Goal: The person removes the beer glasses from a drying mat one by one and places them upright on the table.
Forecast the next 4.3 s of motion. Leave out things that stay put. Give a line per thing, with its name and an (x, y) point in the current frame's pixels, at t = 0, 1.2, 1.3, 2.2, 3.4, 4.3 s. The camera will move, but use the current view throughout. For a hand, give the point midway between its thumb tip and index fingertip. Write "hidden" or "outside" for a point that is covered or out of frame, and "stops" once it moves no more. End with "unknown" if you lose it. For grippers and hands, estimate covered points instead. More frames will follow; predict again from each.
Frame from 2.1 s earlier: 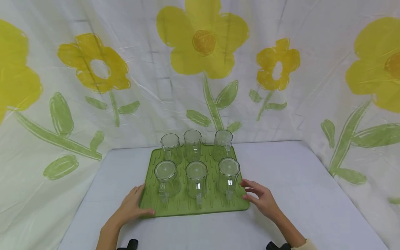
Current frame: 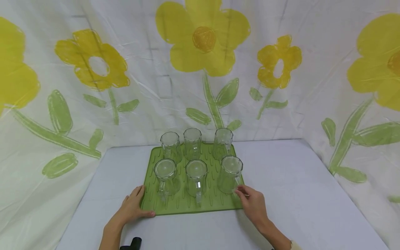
clear glass beer mug: (230, 174) (223, 174) (223, 173) (226, 166) (225, 160) (224, 158)
right hand: (234, 190) (237, 182) (237, 180) (242, 177) (241, 169) (240, 168)

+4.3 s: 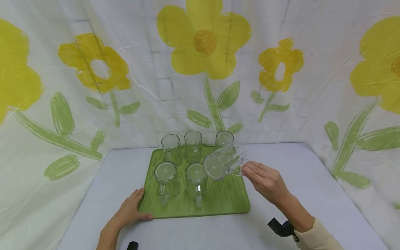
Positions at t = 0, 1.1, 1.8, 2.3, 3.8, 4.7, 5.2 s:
clear glass beer mug: (224, 161) (220, 161) (217, 160) (212, 160) (205, 160) (202, 154) (202, 155)
left hand: (146, 203) (138, 177) (155, 149) (181, 146) (198, 151) (194, 149) (192, 150)
right hand: (240, 171) (237, 170) (235, 169) (231, 168) (222, 169) (224, 162) (227, 157)

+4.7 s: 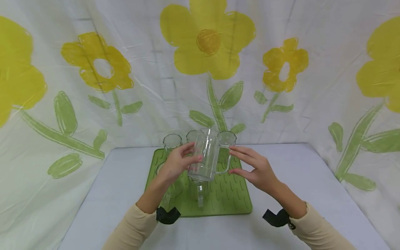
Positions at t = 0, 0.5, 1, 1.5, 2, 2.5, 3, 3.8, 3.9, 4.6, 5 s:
clear glass beer mug: (205, 155) (204, 155) (204, 156) (208, 158) (209, 159) (210, 160) (211, 158) (212, 155) (212, 154) (220, 143) (226, 139)
left hand: (196, 149) (194, 150) (196, 153) (199, 157) unknown
right hand: (227, 163) (230, 158) (229, 155) (228, 156) (228, 157) (228, 157) (229, 155) (231, 151) (231, 150) (240, 143) (246, 139)

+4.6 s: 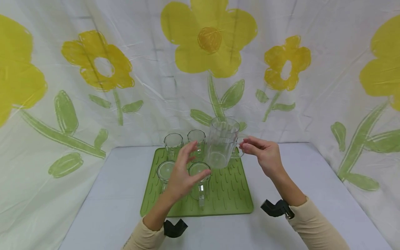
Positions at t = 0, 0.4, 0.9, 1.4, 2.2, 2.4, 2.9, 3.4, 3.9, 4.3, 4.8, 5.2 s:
clear glass beer mug: (221, 142) (228, 138) (234, 133) (242, 130) (254, 124) (256, 124) (258, 127) (257, 130) (254, 134) (254, 136) stops
left hand: (201, 156) (196, 158) (180, 159) (166, 165) (151, 177) (150, 180) (149, 189) (150, 195) (150, 200) (149, 203) stops
right hand: (241, 143) (247, 139) (253, 135) (261, 132) (271, 129) (272, 130) (272, 133) (270, 137) (265, 142) (263, 144) (262, 146) (260, 147)

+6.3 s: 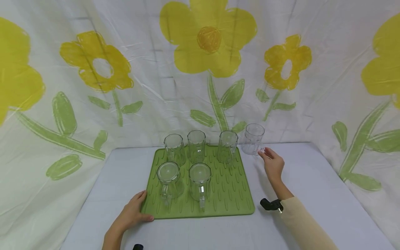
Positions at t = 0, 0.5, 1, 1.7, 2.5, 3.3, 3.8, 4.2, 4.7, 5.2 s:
clear glass beer mug: (200, 182) (200, 182) (200, 182) (200, 182) (200, 183) (202, 180) (207, 180) (208, 179) (208, 176) (210, 171)
right hand: (260, 149) (252, 159) (238, 172) (213, 189) (196, 202) (207, 193) (217, 188) (219, 187) (220, 181) (223, 175)

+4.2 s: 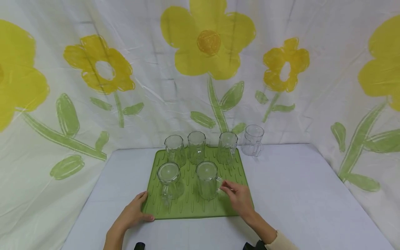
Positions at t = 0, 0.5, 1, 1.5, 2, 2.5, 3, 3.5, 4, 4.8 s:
clear glass beer mug: (208, 180) (208, 177) (209, 171) (212, 163) (213, 159) (212, 158) (212, 157) (210, 156) (208, 156) (206, 155)
right hand: (218, 187) (220, 181) (223, 175) (227, 169) (228, 166) (229, 165) (229, 164) (229, 165) (228, 164) (228, 160)

